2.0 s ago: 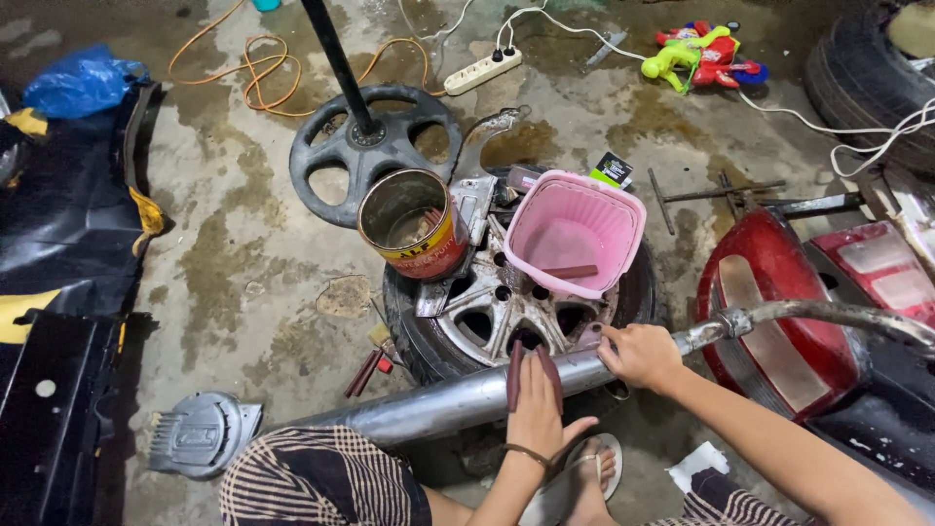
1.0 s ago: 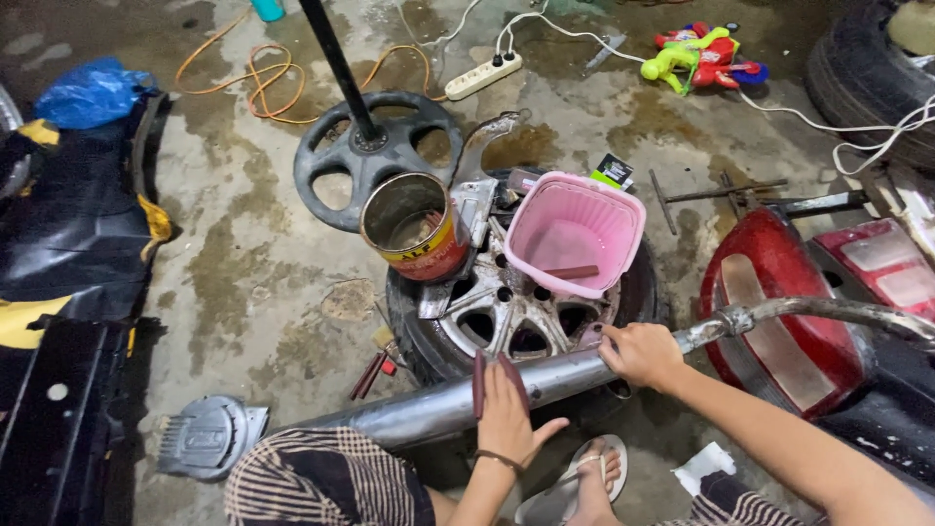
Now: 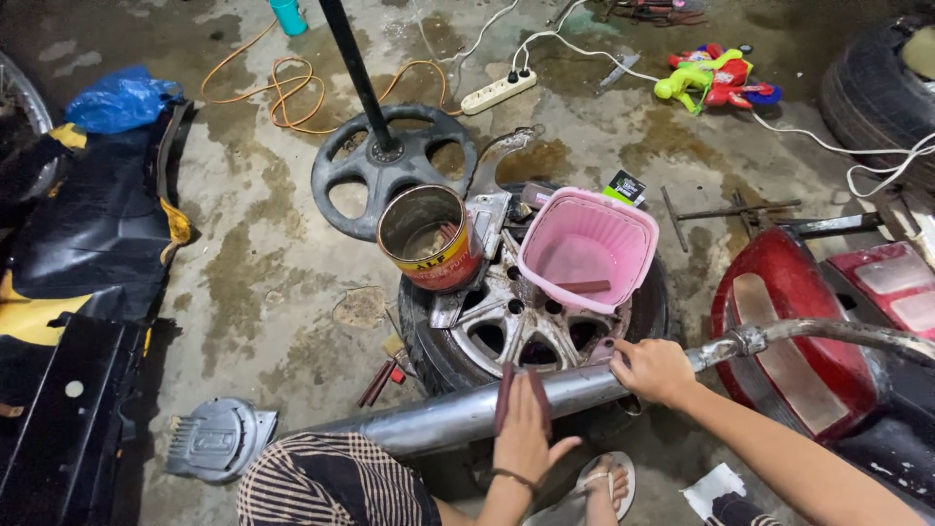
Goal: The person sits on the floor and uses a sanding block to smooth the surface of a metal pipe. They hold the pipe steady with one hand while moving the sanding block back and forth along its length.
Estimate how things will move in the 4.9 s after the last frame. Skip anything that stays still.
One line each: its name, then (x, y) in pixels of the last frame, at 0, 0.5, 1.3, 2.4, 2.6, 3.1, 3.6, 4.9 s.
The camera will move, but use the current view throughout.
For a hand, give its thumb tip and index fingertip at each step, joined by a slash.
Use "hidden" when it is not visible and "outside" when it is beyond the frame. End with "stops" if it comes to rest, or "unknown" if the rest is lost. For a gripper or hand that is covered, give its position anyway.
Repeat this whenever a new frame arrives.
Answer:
maroon folded sandpaper: (522, 397) (497, 399) (471, 401) (499, 390) (537, 378) (474, 397) (545, 377) (465, 404)
left hand: (586, 447)/(537, 383) (569, 441)/(508, 389) (534, 435)/(477, 382) (570, 433)/(507, 370) (605, 435)/(553, 364) (534, 433)/(480, 379) (609, 429)/(560, 358) (524, 434)/(469, 384)

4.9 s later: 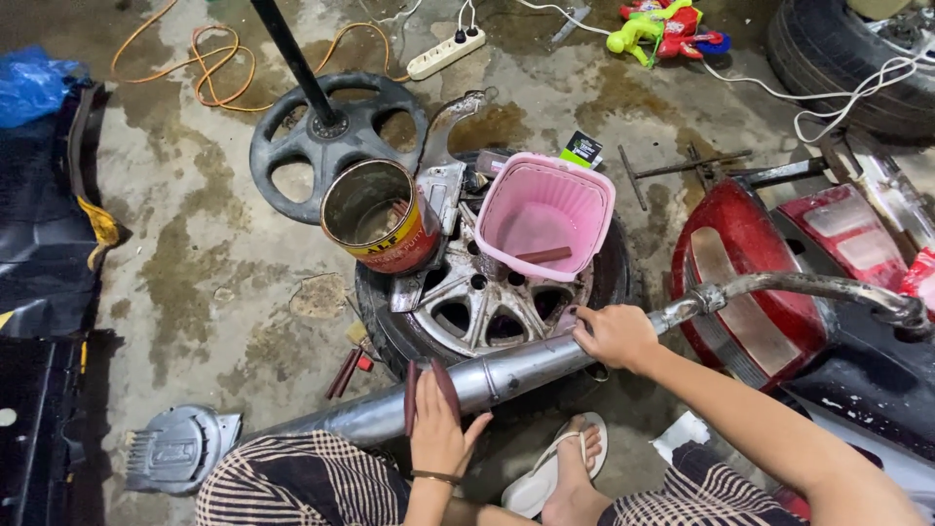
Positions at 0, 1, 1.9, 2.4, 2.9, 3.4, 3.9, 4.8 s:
maroon folded sandpaper: (430, 393) (465, 383) (508, 363) (465, 381) (531, 353) (523, 357) (509, 355) (487, 368)
silver metal exhaust pipe: (546, 359) (546, 362) (548, 358) (545, 362) (557, 360) (566, 360) (556, 362) (549, 360)
left hand: (491, 415)/(432, 373) (539, 414)/(469, 370) (576, 409)/(526, 347) (542, 416)/(477, 366) (578, 379)/(545, 336) (563, 380)/(538, 337) (556, 380)/(522, 337) (534, 383)/(495, 348)
right hand: (576, 326)/(584, 322) (577, 329)/(583, 325) (571, 327)/(577, 323) (574, 328)/(579, 325) (570, 326)/(582, 320) (554, 184)/(541, 95) (542, 332)/(563, 333) (573, 333)/(599, 326)

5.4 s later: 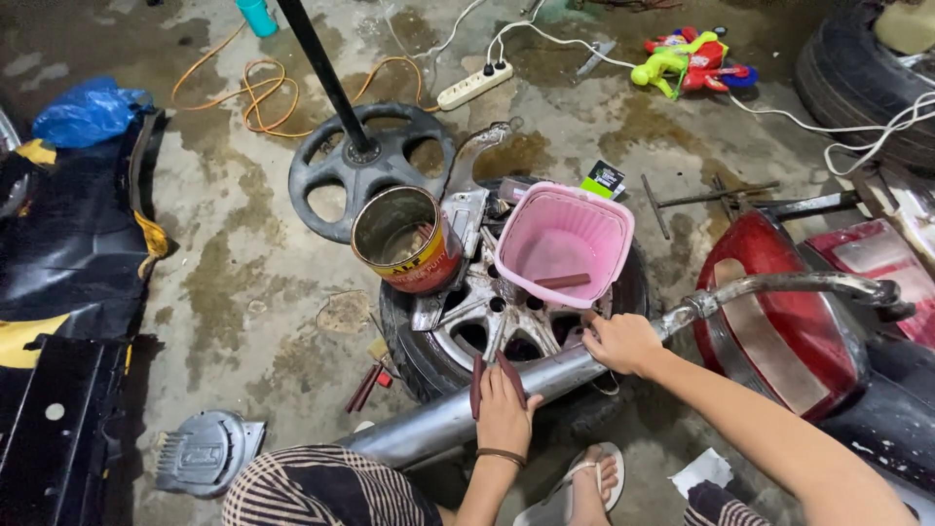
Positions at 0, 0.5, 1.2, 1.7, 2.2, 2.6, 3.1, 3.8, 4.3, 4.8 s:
maroon folded sandpaper: (497, 384) (497, 384) (499, 383) (499, 384) (498, 383) (507, 382) (457, 403) (485, 395) (504, 382) (511, 377)
left hand: (542, 397)/(504, 364) (544, 404)/(508, 367) (545, 403)/(509, 367) (546, 404)/(509, 366) (546, 402)/(509, 366) (554, 400)/(516, 363) (516, 432)/(466, 382) (552, 432)/(496, 371) (581, 423)/(519, 366) (577, 426)/(527, 363)
right hand: (586, 332)/(589, 320) (598, 346)/(600, 323) (600, 348)/(605, 332) stops

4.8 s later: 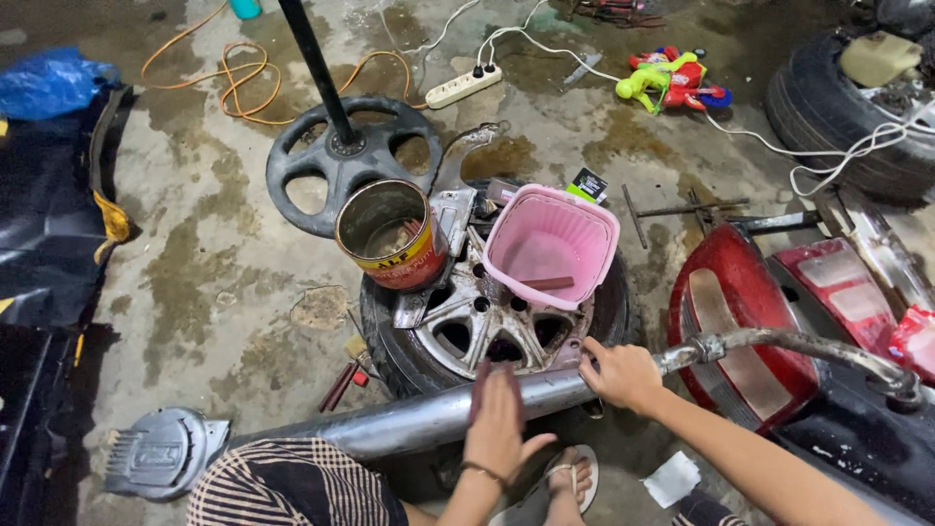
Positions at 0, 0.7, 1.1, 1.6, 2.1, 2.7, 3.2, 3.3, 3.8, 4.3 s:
maroon folded sandpaper: (495, 392) (521, 381) (451, 411) (524, 378) (419, 409) (519, 382) (470, 395) (509, 389) (473, 401) (546, 385)
left hand: (561, 444)/(512, 378) (589, 431)/(537, 362) (515, 445)/(461, 388) (587, 427)/(538, 365) (484, 441)/(429, 390) (582, 438)/(537, 372) (548, 442)/(482, 382) (573, 451)/(527, 376) (539, 453)/(489, 390) (608, 448)/(563, 374)

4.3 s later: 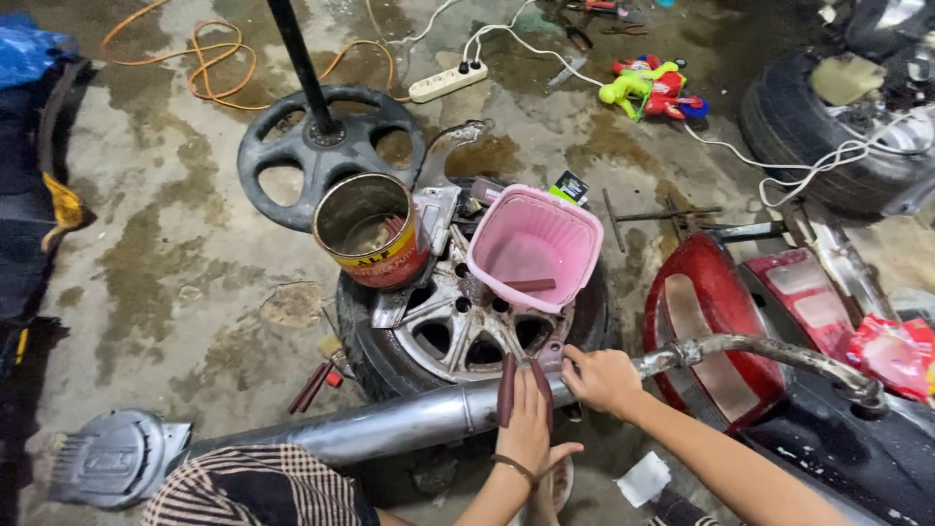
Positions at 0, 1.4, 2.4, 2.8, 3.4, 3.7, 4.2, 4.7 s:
maroon folded sandpaper: (523, 389) (449, 404) (428, 414) (513, 391) (447, 406) (521, 389) (421, 418) (531, 386)
left hand: (583, 452)/(540, 378) (518, 452)/(464, 389) (505, 457)/(439, 401) (570, 454)/(529, 381) (521, 462)/(463, 401) (573, 458)/(540, 380) (492, 468)/(436, 412) (580, 451)/(552, 374)

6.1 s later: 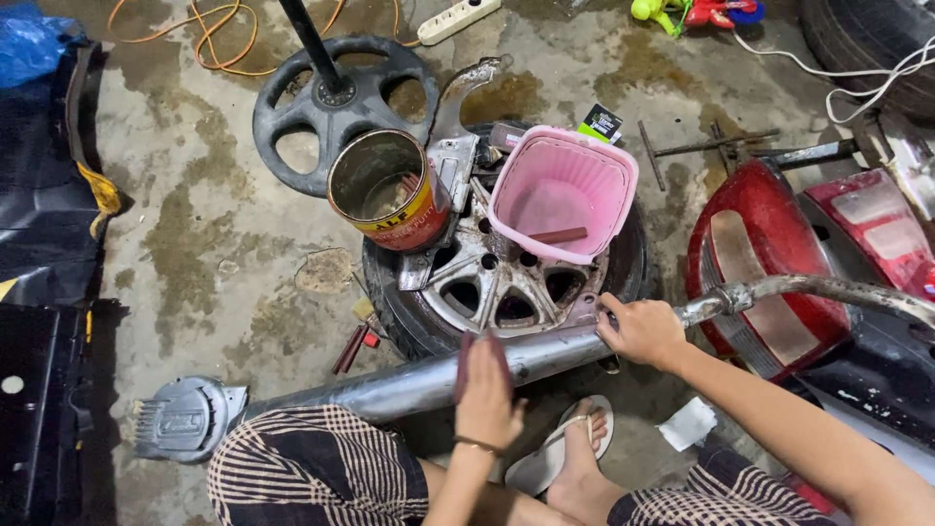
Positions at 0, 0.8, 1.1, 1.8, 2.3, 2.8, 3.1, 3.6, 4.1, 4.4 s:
maroon folded sandpaper: (481, 364) (542, 350) (465, 374) (554, 343) (462, 370) (539, 344) (475, 367) (539, 346) (451, 373) (487, 363)
left hand: (525, 401)/(492, 345) (582, 402)/(562, 341) (512, 411)/(472, 366) (612, 402)/(576, 330) (525, 407)/(472, 352) (595, 397)/(556, 329) (535, 399)/(486, 354) (604, 400)/(557, 336) (520, 404)/(460, 358) (569, 400)/(496, 347)

